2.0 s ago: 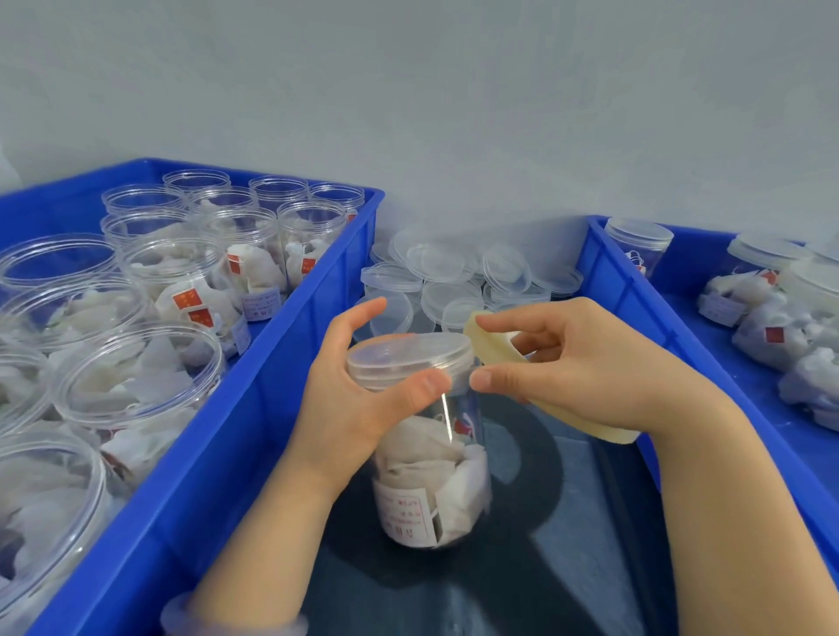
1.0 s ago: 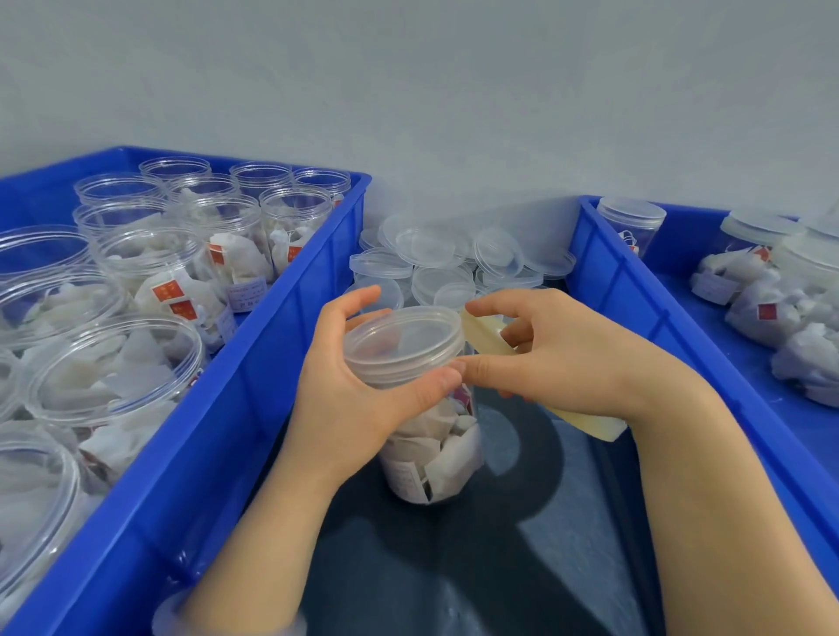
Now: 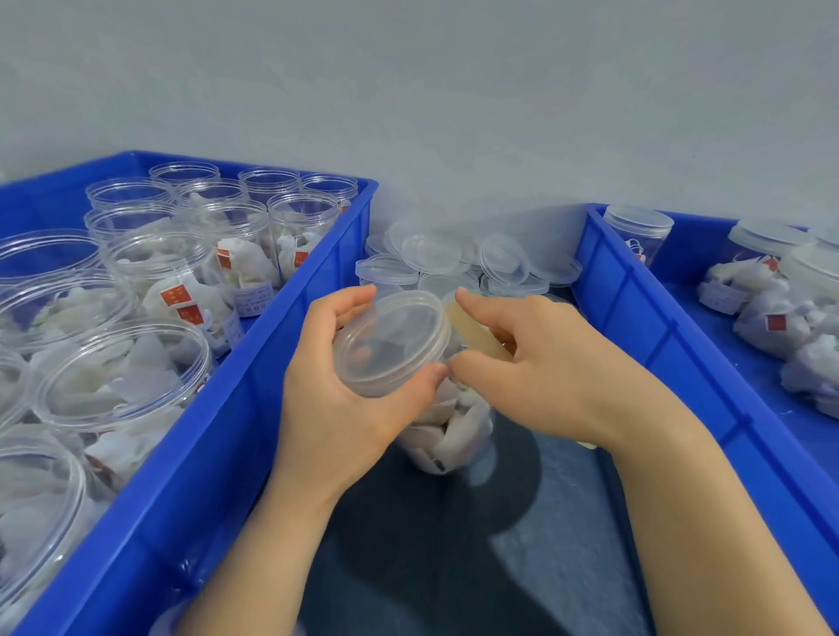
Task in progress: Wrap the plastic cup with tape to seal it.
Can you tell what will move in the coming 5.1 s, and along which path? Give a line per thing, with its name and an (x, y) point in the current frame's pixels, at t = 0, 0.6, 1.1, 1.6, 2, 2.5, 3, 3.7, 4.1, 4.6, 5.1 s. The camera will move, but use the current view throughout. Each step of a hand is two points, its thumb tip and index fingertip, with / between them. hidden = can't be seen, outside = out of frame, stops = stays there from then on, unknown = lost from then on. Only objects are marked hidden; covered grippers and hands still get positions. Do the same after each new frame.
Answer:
clear lidded plastic cup of tea bags: (417, 383) (395, 407) (392, 416) (405, 423) (413, 474) (412, 473) (418, 492) (410, 485) (418, 452) (426, 450) (429, 453)
roll of clear tape: (505, 357) (519, 360) (508, 367) (526, 389) (565, 402) (568, 412) (563, 431) (554, 443) (581, 462) (594, 536) (551, 433)
left hand: (452, 371)/(386, 289) (434, 370)/(368, 276) (442, 403)/(405, 293) (469, 410)/(471, 314) (478, 370)/(470, 346) (472, 381)/(482, 337) (473, 378)/(470, 365) (482, 392)/(476, 370) (465, 395)/(477, 385) (455, 364)/(462, 362) (489, 389)/(486, 380)
right hand: (458, 355)/(443, 302) (454, 370)/(433, 310) (432, 385)/(428, 319) (469, 405)/(491, 408) (475, 411)/(467, 411) (475, 403)/(465, 405) (482, 413)/(460, 393) (483, 426)/(476, 441) (490, 431)/(489, 443) (476, 555)/(476, 555) (475, 424)/(474, 427)

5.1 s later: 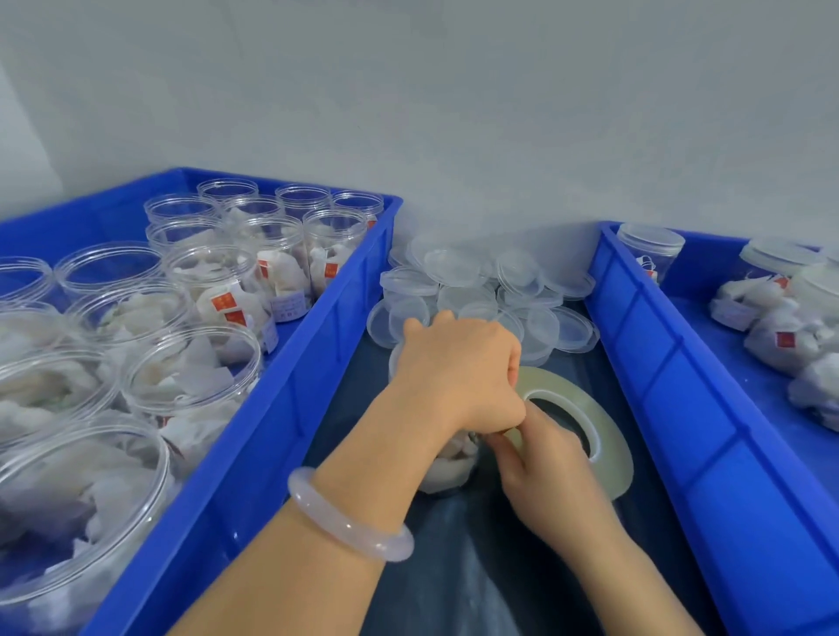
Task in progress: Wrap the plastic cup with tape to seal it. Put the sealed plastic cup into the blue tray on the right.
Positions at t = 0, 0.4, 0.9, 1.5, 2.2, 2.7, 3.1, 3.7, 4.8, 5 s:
clear lidded plastic cup of tea bags: (448, 452) (446, 412) (442, 398) (442, 400) (471, 406) (463, 430) (468, 427) (475, 432) (806, 143) (782, 229)
left hand: (506, 394)/(504, 385) (522, 299)/(505, 286) (387, 327)/(444, 346) (385, 329)/(443, 340) (464, 352)/(439, 316) (412, 342)/(466, 347) (441, 335)/(463, 332) (483, 386)/(457, 333) (751, 73)/(711, 41) (761, 196)/(737, 175)
right hand: (492, 427)/(491, 429) (485, 442)/(478, 439) (481, 451)/(485, 365) (458, 412)/(487, 323) (466, 411)/(487, 349) (480, 405)/(477, 362) (502, 382)/(485, 357) (477, 417)/(502, 340) (814, 43)/(827, 48) (767, 190)/(809, 168)

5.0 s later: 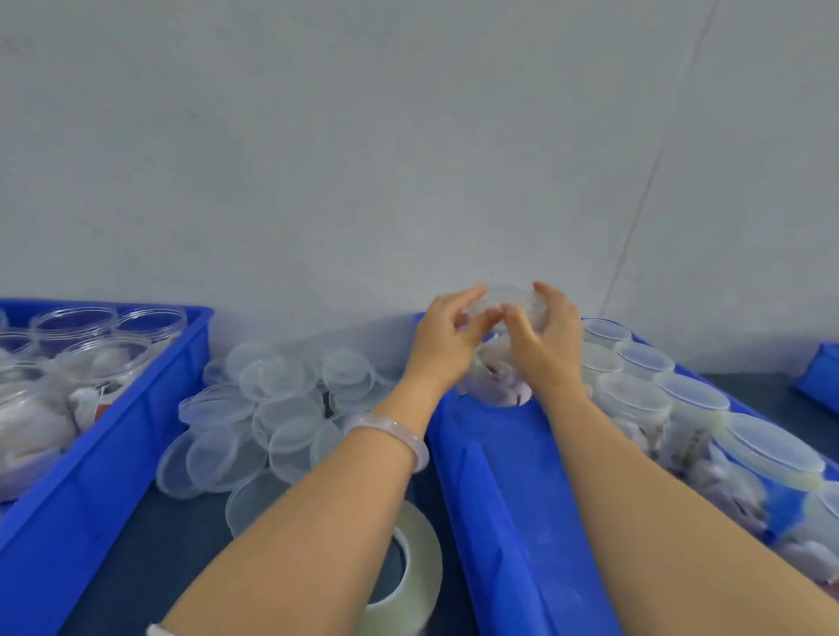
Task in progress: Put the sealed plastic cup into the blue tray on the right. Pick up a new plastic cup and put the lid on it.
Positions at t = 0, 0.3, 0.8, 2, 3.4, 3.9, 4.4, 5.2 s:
clear lidded plastic cup of tea bags: (501, 348) (475, 381) (475, 363) (453, 381) stops
clear plastic cup of tea bags: (102, 380) (102, 380) (102, 380) (156, 348) (224, 560) (215, 564) (226, 555) (217, 561)
translucent round plastic lid: hidden hidden hidden hidden (270, 470) (177, 519) (188, 521) (185, 518)
left hand: (498, 310)/(485, 288) (465, 357)/(457, 342) (385, 346)/(383, 320) (166, 261)/(160, 264) (128, 478)/(221, 463) (116, 492)/(226, 469) (130, 492)/(204, 503) (137, 488)/(213, 483)
right hand: (504, 302)/(532, 281) (478, 353)/(498, 347) (423, 336)/(438, 331) (78, 319)/(132, 255) (303, 423)/(279, 448) (106, 608)/(158, 486) (149, 574)/(163, 494) (127, 574)/(161, 461)

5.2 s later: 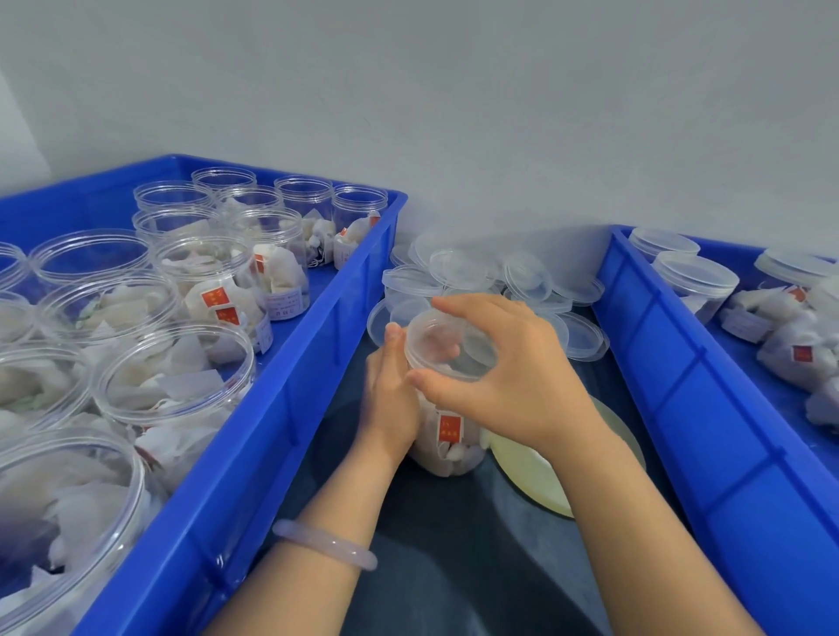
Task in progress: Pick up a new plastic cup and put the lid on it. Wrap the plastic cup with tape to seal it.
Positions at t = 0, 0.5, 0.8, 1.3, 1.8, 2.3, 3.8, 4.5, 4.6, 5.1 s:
roll of clear tape: (564, 456) (564, 456) (564, 456) (564, 456) (564, 456) (564, 456) (554, 437) (535, 421) (534, 422) (545, 435)
clear plastic cup of tea bags: (450, 397) (450, 397) (450, 397) (450, 400) (446, 401) (452, 402) (445, 371) stops
translucent round plastic lid: (452, 344) (454, 347) (454, 348) (452, 347) (449, 353) (452, 354) (438, 331) stops
left hand: (395, 317)/(456, 328) (397, 317)/(454, 328) (389, 318)/(451, 340) (393, 317)/(457, 335) (393, 324)/(456, 348) (389, 319)/(456, 332) (412, 360)/(407, 359) (486, 427)/(492, 424) (482, 423)/(489, 427) (462, 406)/(473, 422)
right hand: (406, 377)/(423, 295) (421, 381)/(412, 330) (422, 384)/(411, 332) (401, 379)/(399, 329) (392, 360)/(427, 318) (408, 409)/(424, 308) (488, 471)/(498, 377) (488, 453)/(508, 386) (486, 449)/(502, 395) (482, 457)/(483, 383)

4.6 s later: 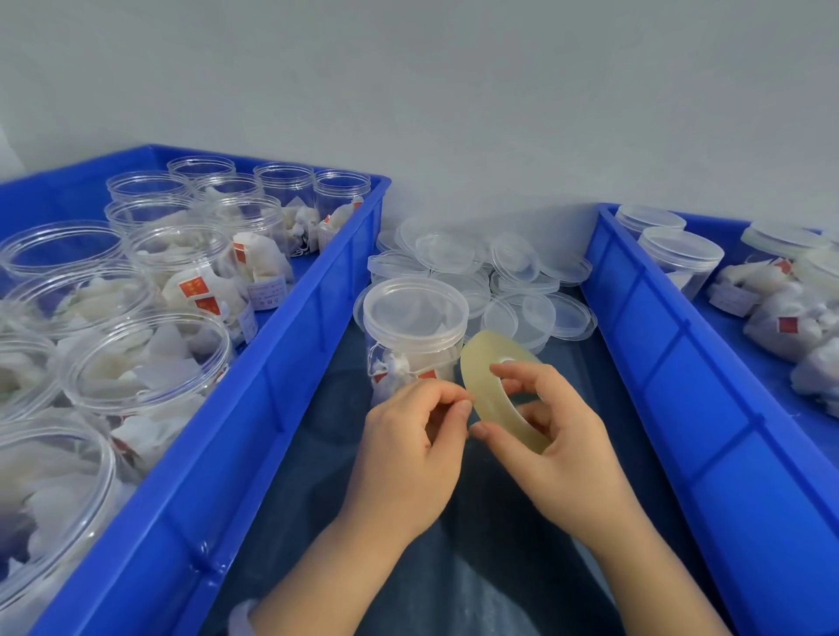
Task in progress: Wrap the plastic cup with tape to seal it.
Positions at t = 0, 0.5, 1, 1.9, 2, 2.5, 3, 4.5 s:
roll of clear tape: (514, 396) (523, 408) (536, 387) (493, 303) (493, 308) (498, 313) (507, 311) (563, 375)
clear plastic cup of tea bags: (414, 344) (414, 344) (414, 344) (421, 385) (421, 386) (424, 390) (427, 389) (440, 419)
translucent round plastic lid: (414, 309) (414, 309) (414, 309) (418, 321) (418, 322) (414, 324) (418, 325) (428, 339)
left hand: (465, 402)/(473, 405) (445, 386)/(455, 401) (453, 386)/(461, 397) (427, 347)/(408, 306) (424, 343)/(405, 305) (434, 349)/(399, 307) (462, 370)/(402, 310) (441, 364)/(416, 321)
right hand: (471, 427)/(484, 373) (466, 434)/(466, 362) (485, 400)/(476, 404) (459, 346)/(467, 346) (460, 342)/(470, 348) (471, 342)/(470, 349) (459, 354)/(484, 365) (488, 368)/(458, 325)

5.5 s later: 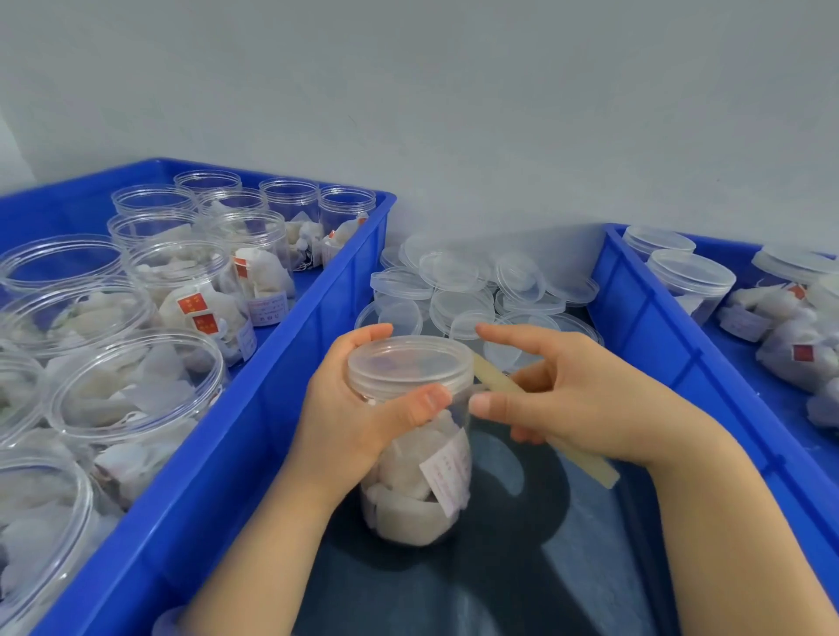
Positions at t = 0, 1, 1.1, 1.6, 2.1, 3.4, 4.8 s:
roll of clear tape: (540, 417) (559, 427) (553, 420) (525, 379) (550, 399) (581, 432) (533, 419)
clear plastic cup of tea bags: (413, 441) (428, 439) (423, 427) (408, 441) (423, 455) (434, 485) (405, 425)
translucent round plastic lid: (410, 363) (430, 367) (426, 367) (409, 361) (424, 368) (434, 396) (403, 353)
left hand: (440, 409)/(401, 329) (464, 434)/(406, 326) (472, 444)/(410, 324) (444, 407)/(398, 320) (451, 422)/(418, 328) (473, 462)/(431, 333) (440, 394)/(397, 332)
right hand: (464, 411)/(453, 320) (484, 412)/(456, 333) (476, 413)/(455, 326) (503, 395)/(468, 341) (502, 405)/(471, 351) (518, 448)/(467, 359) (465, 388)/(441, 336)

